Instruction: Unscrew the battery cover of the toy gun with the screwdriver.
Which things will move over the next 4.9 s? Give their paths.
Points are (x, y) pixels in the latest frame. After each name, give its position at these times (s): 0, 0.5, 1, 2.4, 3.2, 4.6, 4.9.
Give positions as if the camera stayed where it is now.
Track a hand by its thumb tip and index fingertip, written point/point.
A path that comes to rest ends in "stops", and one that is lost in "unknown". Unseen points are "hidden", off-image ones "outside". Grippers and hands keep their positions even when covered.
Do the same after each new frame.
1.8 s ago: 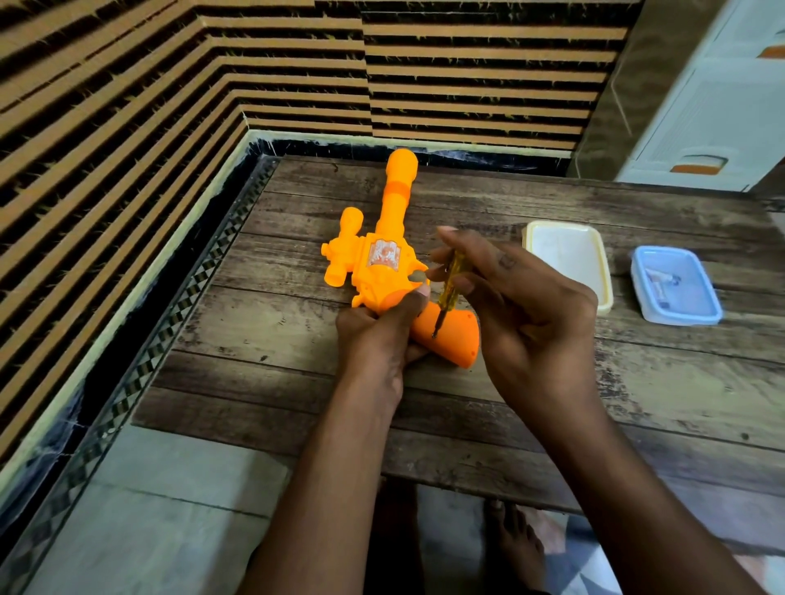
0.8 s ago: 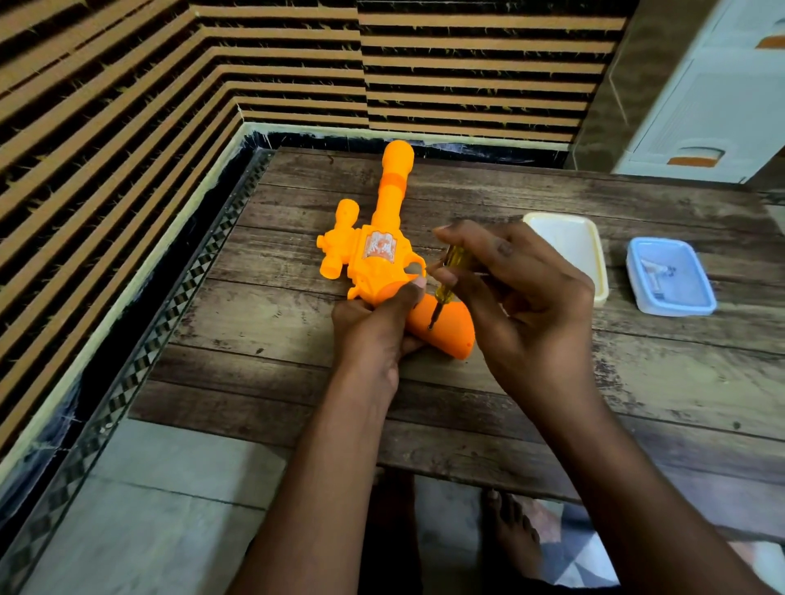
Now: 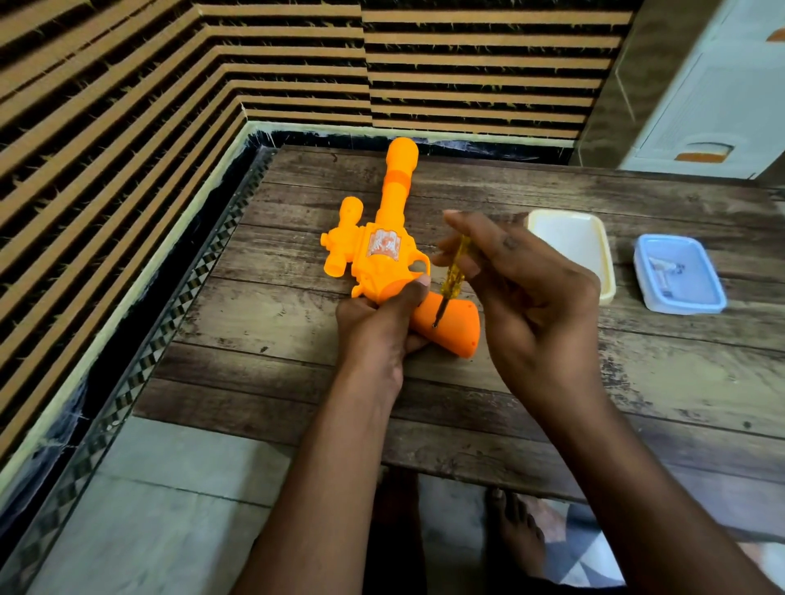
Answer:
orange toy gun: (385, 253) (386, 253) (385, 252) (374, 246) (455, 210) (464, 226) (471, 233)
yellow screwdriver: (451, 278) (448, 284) (452, 277) (450, 248) hidden hidden hidden
orange battery cover: (450, 321) (450, 322) (450, 322) (429, 316) hidden hidden hidden
tiny metal screw: (434, 326) (434, 326) (434, 327) (418, 320) hidden hidden hidden
left hand: (428, 283)/(418, 273) (427, 284)/(419, 272) (426, 283)/(416, 275) (398, 281)/(391, 269) (478, 255)/(433, 230) (481, 265)/(437, 243) (494, 278)/(449, 245)
right hand: (468, 261)/(455, 223) (459, 264)/(449, 230) (472, 262)/(460, 222) (464, 309)/(441, 284) (463, 317)/(439, 297) (441, 342)/(431, 308) (451, 341)/(443, 315)

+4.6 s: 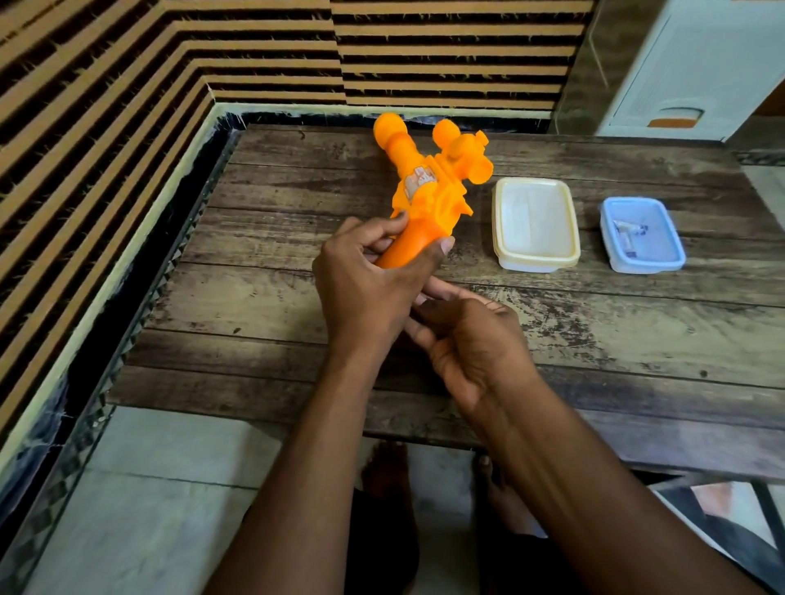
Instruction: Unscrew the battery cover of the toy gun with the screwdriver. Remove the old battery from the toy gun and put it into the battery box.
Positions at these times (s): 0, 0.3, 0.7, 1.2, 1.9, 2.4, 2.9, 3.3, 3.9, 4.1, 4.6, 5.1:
orange toy gun: (428, 196) (436, 202) (435, 199) (430, 194) (350, 212) (337, 236) (337, 234) (346, 230) (345, 231) (345, 232) (348, 232) (353, 233)
orange battery cover: hidden hidden hidden hidden (424, 287) (405, 299) (399, 296) (387, 290) (405, 298) (409, 309) (548, 317) (556, 341)
left hand: (446, 234)/(403, 215) (460, 247)/(416, 217) (459, 243)/(412, 214) (448, 236)/(405, 209) (377, 233)/(376, 250) (364, 263)/(346, 258) (363, 251)/(340, 253) (368, 254)/(363, 255) (368, 253)/(360, 261) (369, 254)/(365, 265) (373, 255)/(356, 254) (378, 254)/(361, 253)
right hand: (411, 313)/(401, 281) (422, 313)/(412, 287) (418, 311)/(403, 280) (411, 305)/(403, 281) (494, 304)/(489, 311) (475, 327)/(498, 317) (428, 293)/(426, 295) (420, 352)/(413, 304) (395, 321)/(406, 319) (403, 323)/(404, 322) (554, 310)/(550, 303) (559, 338)/(543, 328)

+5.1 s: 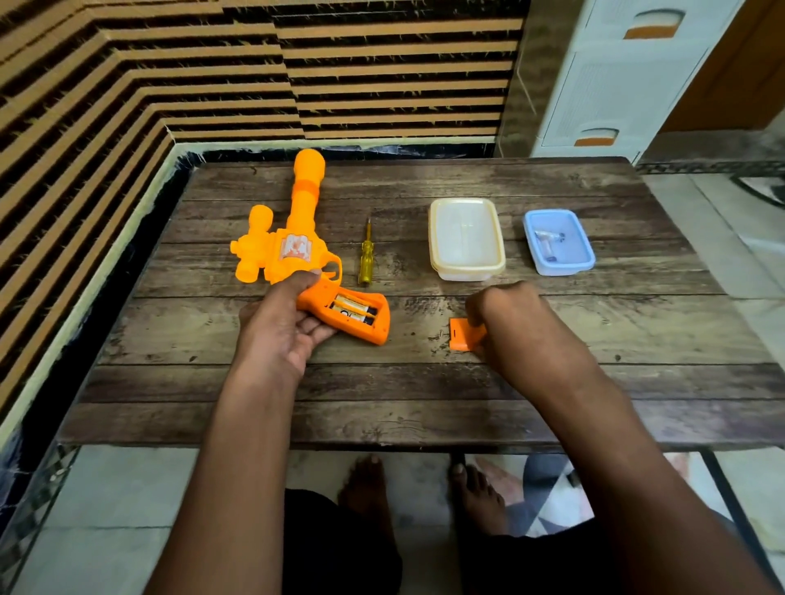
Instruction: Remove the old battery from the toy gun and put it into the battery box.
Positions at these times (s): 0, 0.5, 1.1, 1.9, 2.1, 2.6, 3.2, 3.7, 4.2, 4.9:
orange toy gun: (298, 256) (288, 254) stops
yellow screwdriver: (367, 254) (367, 254) (363, 243) (345, 266) (346, 265) (343, 270) (313, 238) (303, 237) (302, 239) (329, 243)
AA battery: (355, 305) (345, 306) (341, 304) (339, 305) (338, 304) (340, 304) (342, 305) (339, 302) (341, 302) (331, 296)
AA battery: (351, 315) (343, 316) (339, 315) stops
left hand: (322, 274)/(309, 274) (307, 272)/(299, 277) (309, 273)/(302, 276) (306, 270)/(302, 271) (304, 272)/(298, 272) (306, 269)/(300, 273) (310, 269)/(309, 270) stops
right hand: (490, 336)/(475, 328) (378, 303)/(364, 292) (380, 275)/(382, 271) (396, 246)/(373, 244) (402, 249)/(374, 242) (340, 251)/(362, 244) (273, 207)/(293, 191) (251, 200)/(284, 205) (247, 209)/(283, 214) (305, 257)/(307, 248)

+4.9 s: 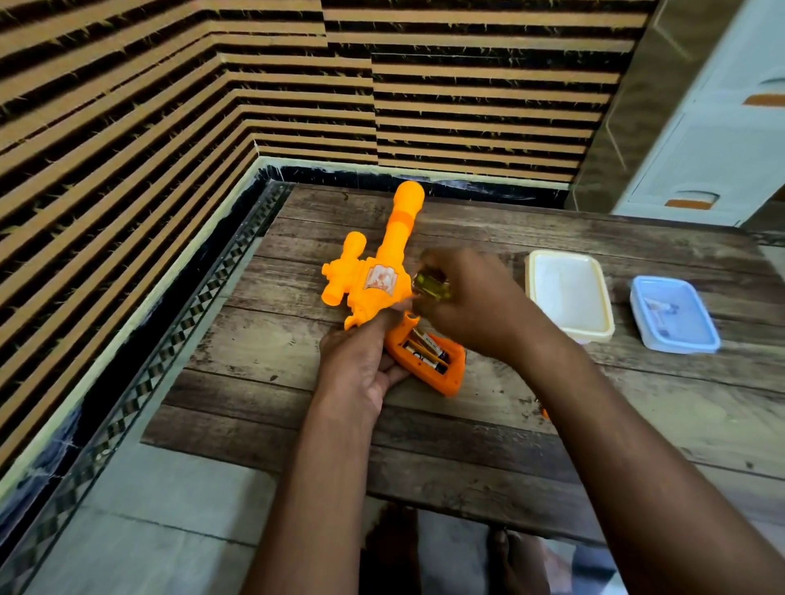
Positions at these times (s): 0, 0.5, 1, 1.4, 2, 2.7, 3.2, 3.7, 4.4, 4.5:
orange toy gun: (381, 287) (382, 286) (380, 285) (382, 286) (384, 285) (384, 287) (383, 287) (383, 279) (368, 249) (367, 250)
yellow screwdriver: (429, 286) (446, 268) (435, 257) (463, 284) (472, 320) (502, 299) (445, 342) (437, 282) (415, 250) (409, 253)
AA battery: (430, 343) (437, 319) (442, 298) (446, 285) stops
AA battery: (424, 356) (423, 356) (422, 357) (423, 357) (424, 359) (423, 343) (436, 360) (435, 301) (436, 292) (436, 292)
left hand: (411, 306)/(401, 306) (406, 307)/(400, 308) (404, 306)/(393, 308) (406, 305)/(396, 305) (406, 303)/(397, 308) (407, 309)/(396, 311) (406, 309)/(400, 311) (404, 301)/(392, 307) (386, 271)/(380, 311) (386, 271)/(380, 310)
right hand: (408, 298)/(415, 291) (429, 294)/(440, 294) (430, 272)/(438, 266) (446, 311)/(451, 297) (458, 314)/(466, 303) (495, 295)/(516, 280) (440, 371)/(446, 345) (443, 300)/(446, 293) (425, 244)/(420, 238) (414, 247)/(416, 242)

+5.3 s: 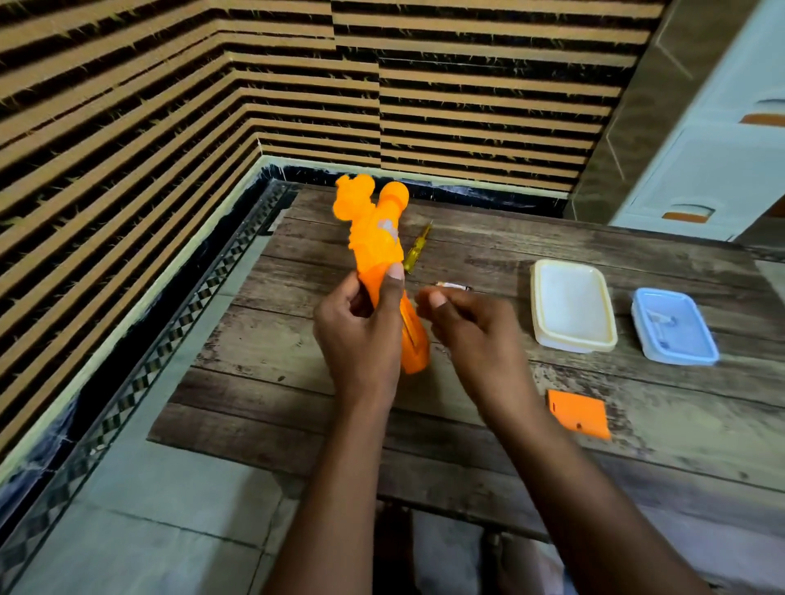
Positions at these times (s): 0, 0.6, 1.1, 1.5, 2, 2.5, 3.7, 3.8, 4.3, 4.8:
orange toy gun: (379, 249) (436, 246) (357, 261) (355, 294) (355, 301) stops
white plastic box: (573, 308) (573, 308) (573, 308) (573, 308) (573, 308) (579, 303) (539, 288) (541, 290) (549, 291) (531, 279)
translucent cream lid: (574, 302) (574, 302) (574, 302) (574, 302) (574, 302) (581, 295) (554, 264) (556, 267) (563, 264) (541, 259)
left hand: (391, 268)/(398, 290) (461, 280)/(413, 248) (362, 283)/(367, 310) (368, 312)/(365, 335) (367, 318)/(364, 352) (468, 304)/(460, 309) (516, 268)/(533, 275) (519, 270)/(535, 279) (527, 266)/(530, 276) (500, 250)/(507, 264)
right hand: (432, 296)/(420, 312) (425, 354)/(410, 327) (460, 315)/(462, 312) unknown

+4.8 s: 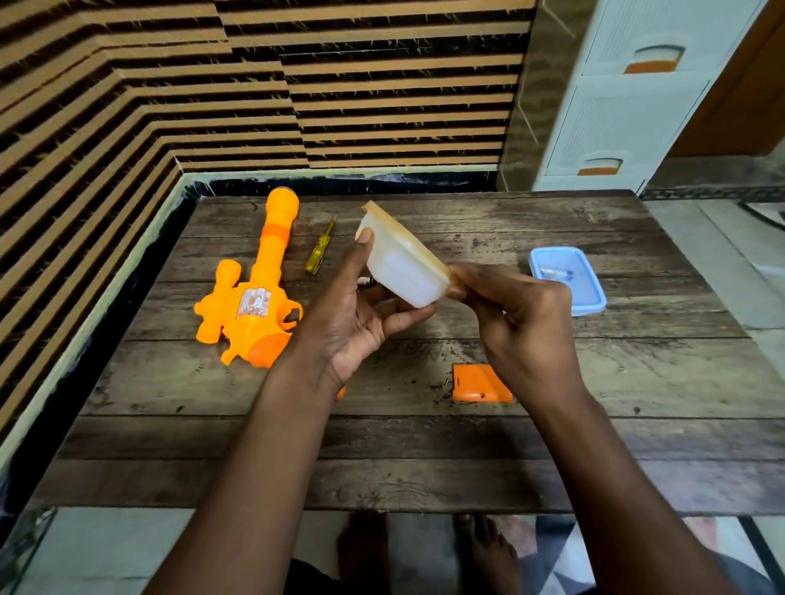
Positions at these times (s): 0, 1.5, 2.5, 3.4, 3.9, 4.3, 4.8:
white plastic box: (401, 261) (441, 295) (461, 291) (461, 291) (461, 291) (470, 289) (485, 298)
translucent cream lid: (408, 239) (516, 203) (427, 227) (378, 244) stops
left hand: (371, 237)/(391, 249) (410, 278)/(417, 289) (370, 276)/(363, 258) (354, 310)/(355, 278) (384, 314)/(379, 269) (381, 321)/(381, 268) (458, 283)/(472, 264)
right hand: (471, 289)/(450, 261) (566, 231)/(564, 215) (472, 242)/(461, 236) (413, 253)/(401, 254) (464, 301)/(471, 292) (497, 297)/(503, 262) (524, 308)/(505, 301)

